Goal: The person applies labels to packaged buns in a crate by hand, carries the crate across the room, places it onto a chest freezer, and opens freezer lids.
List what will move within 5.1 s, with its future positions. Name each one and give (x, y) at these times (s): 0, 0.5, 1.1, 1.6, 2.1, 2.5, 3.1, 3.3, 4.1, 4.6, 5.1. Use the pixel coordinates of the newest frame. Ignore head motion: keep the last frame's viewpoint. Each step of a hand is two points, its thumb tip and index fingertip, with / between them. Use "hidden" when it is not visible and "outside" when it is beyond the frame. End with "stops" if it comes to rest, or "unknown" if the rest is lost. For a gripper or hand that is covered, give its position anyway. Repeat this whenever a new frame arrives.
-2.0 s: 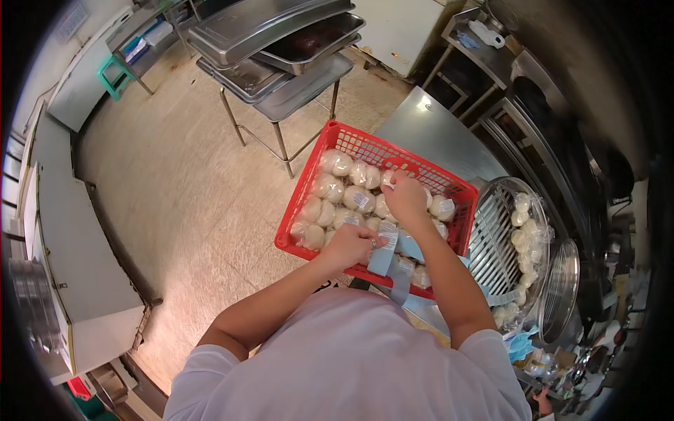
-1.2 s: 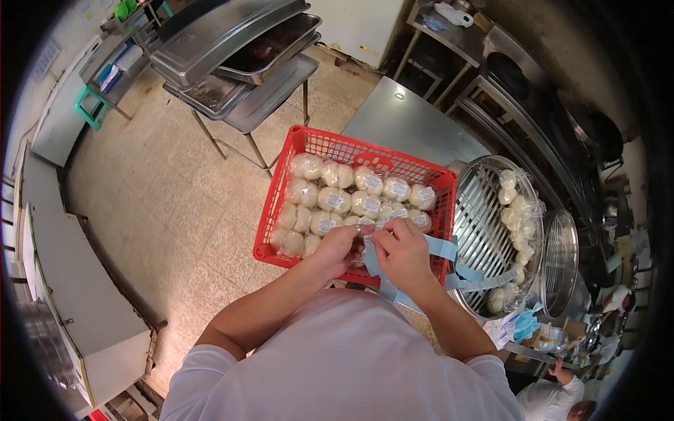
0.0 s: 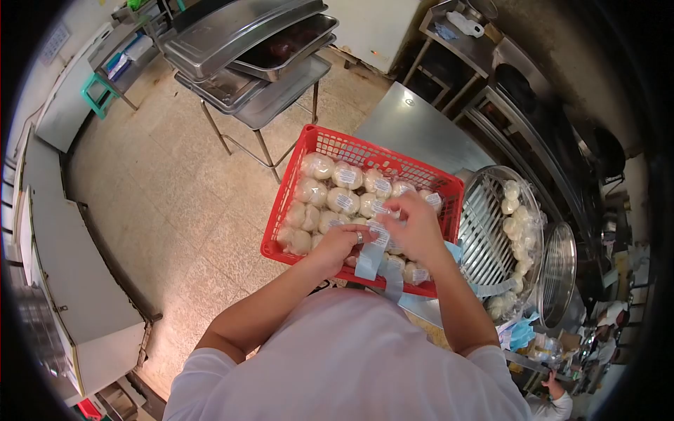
blue label backing strip: (371, 256) (382, 263) (366, 261) (359, 265) (360, 266) (360, 264) (378, 272) (386, 276) (358, 257) (362, 271) (345, 274)
white printed label: hidden (385, 239) (342, 177) (320, 159) stops
white printed label: hidden hidden hidden hidden hidden hidden hidden (394, 248) (383, 259) (316, 188) (311, 185)
left hand: (372, 233)/(376, 238) (382, 232)/(389, 236) (367, 241)/(361, 253) (365, 242)/(360, 249) (364, 244)/(370, 248) (359, 244)/(367, 241) (389, 233)/(398, 244) (394, 244)/(402, 247) (355, 230)/(350, 242) (353, 259)/(347, 262) (333, 256)/(324, 260)
right hand: (383, 213)/(390, 208) (394, 248)/(396, 240) (349, 176)/(351, 175) (324, 154)/(327, 150) (328, 174)/(324, 157) (336, 170)/(334, 153) (396, 256)/(399, 249) (401, 259)/(405, 253) (367, 251)/(372, 250) (316, 182)/(319, 179) (310, 182)/(316, 177)

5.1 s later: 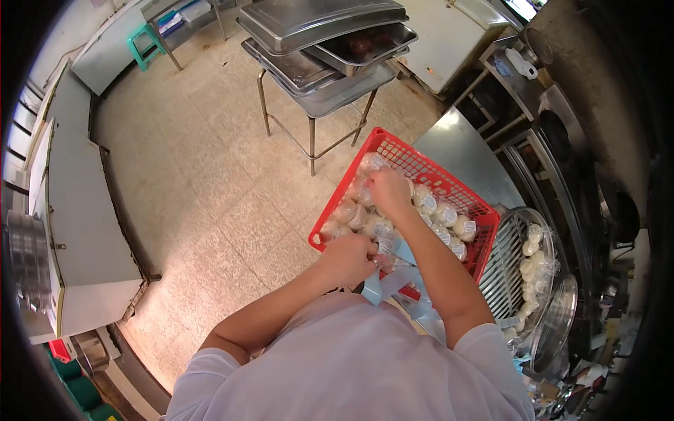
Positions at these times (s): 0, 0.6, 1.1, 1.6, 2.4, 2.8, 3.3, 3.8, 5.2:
blue label backing strip: (388, 279) (372, 260) (376, 266) (382, 266) (400, 271) (381, 273) (368, 269) (375, 279) (379, 301)
white printed label: hidden hidden hidden (378, 238) (391, 211) (359, 209) (374, 208) hidden hidden
left hand: (381, 260)/(370, 261) (384, 222)/(393, 226) (376, 231)/(385, 233) (370, 227)/(380, 233) (385, 271)/(376, 279) (375, 272)/(367, 280) (371, 259)/(370, 263) (387, 251)/(396, 252) (391, 301)/(381, 301)
right hand: (368, 183)/(374, 180) (391, 243)/(394, 230) (390, 252)/(392, 247) (379, 246)/(383, 236) (393, 211)/(395, 208) (355, 207)/(364, 205) (375, 204)/(380, 202) (399, 275)/(400, 261) (361, 225)/(374, 211)

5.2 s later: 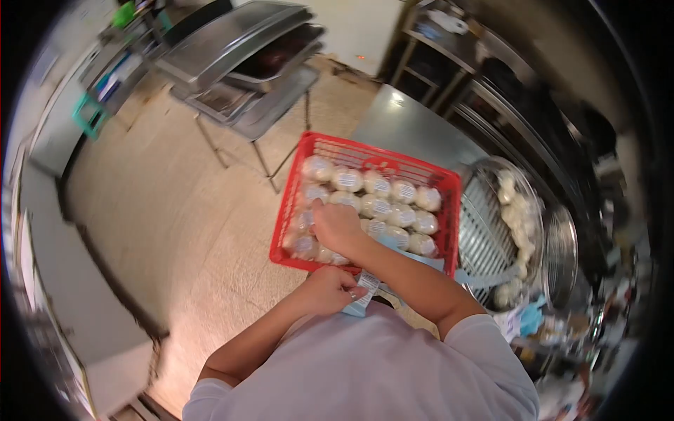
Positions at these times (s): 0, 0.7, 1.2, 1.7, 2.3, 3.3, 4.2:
blue label backing strip: (361, 295) (503, 231) (491, 251) (474, 244) stops
bagged white bun: hidden hidden (534, 232) (526, 257) (451, 268) (297, 247) (299, 244)
left hand: (363, 293)/(354, 295) (569, 210)/(571, 201) (512, 227)/(502, 214) (520, 268)/(514, 234) (460, 289)/(447, 252) (281, 204)/(276, 198) (381, 231)/(371, 220)
right hand: (315, 228)/(323, 211) (520, 273)/(518, 272) (522, 234)/(529, 227) (546, 248)/(547, 248) (460, 232)/(455, 229) (291, 247)/(304, 235) (528, 242)/(545, 239)

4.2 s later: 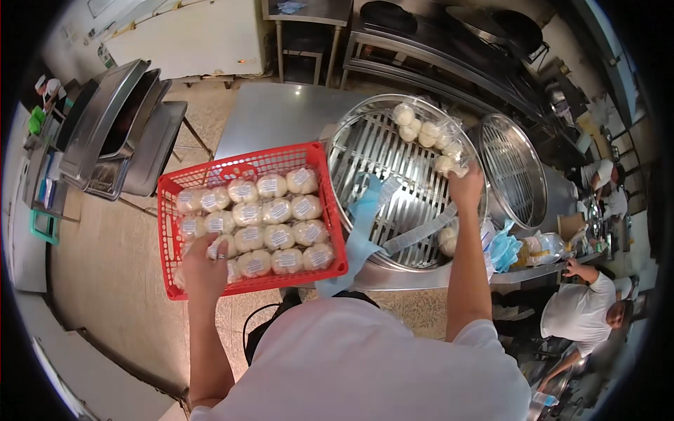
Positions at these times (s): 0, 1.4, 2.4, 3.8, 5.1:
bagged white bun: (450, 166) (215, 272) stops
bagged white bun: hidden hidden hidden (266, 260) (250, 265)
left hand: (224, 244)/(214, 236) (213, 271)/(205, 250) (225, 265)/(222, 267) (245, 249)/(263, 240) (271, 248)/(264, 243)
right hand: (451, 173)/(472, 160) (207, 291)/(189, 267) (292, 225)/(300, 205) (252, 269)/(239, 247) (442, 192)/(460, 177)

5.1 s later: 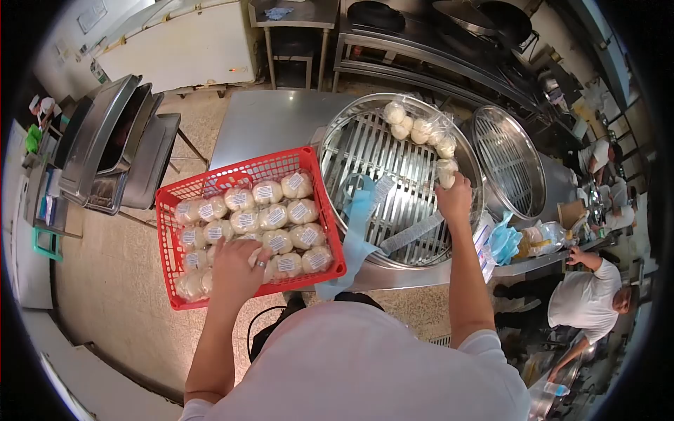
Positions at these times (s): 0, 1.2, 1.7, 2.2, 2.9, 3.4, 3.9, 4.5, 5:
bagged white bun: (447, 173) (278, 260) (281, 266) stops
bagged white bun: hidden (436, 238) (436, 238) (461, 223) (348, 241) (294, 255) (293, 266) (303, 254) (313, 260)
left hand: (267, 253)/(260, 248) (250, 258)/(240, 242) (266, 272)/(263, 257) (277, 263)/(272, 255) (352, 262)/(349, 214) (317, 277)/(295, 231) (288, 264)/(289, 235) (293, 241)/(310, 241) (290, 287)/(279, 254)
right hand: (437, 188)/(454, 172) (278, 264)/(285, 240) (288, 270)/(274, 251) (473, 216)/(481, 210) (377, 234)/(374, 224) (288, 240)/(284, 242) (285, 231)/(275, 223) (291, 268)/(285, 228) (310, 268)/(311, 252)

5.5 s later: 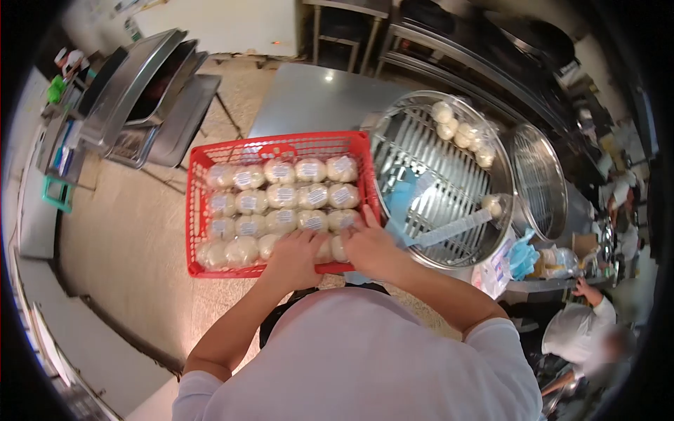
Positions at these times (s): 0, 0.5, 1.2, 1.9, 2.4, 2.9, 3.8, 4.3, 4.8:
bagged white bun: (493, 206) (494, 206) (390, 231) (240, 214) (207, 234) (214, 229) stops
bagged white bun: hidden hidden hidden hidden hidden hidden (426, 118) (321, 221) (312, 241)
left hand: (322, 271)/(326, 238) (373, 261)/(369, 233) (410, 258)/(402, 213) (199, 232)/(190, 220) (185, 237)/(181, 228) (207, 227)/(196, 214) (338, 220)/(324, 190) (312, 214)/(320, 209) (330, 265)/(326, 233)
right hand: (356, 252)/(349, 231) (504, 212)/(519, 204) (435, 213)/(425, 189) (217, 220)/(229, 196) (196, 224)/(205, 217) (340, 143)/(352, 130) (443, 111)/(439, 113) (362, 201)/(368, 146) (292, 232)/(288, 225)

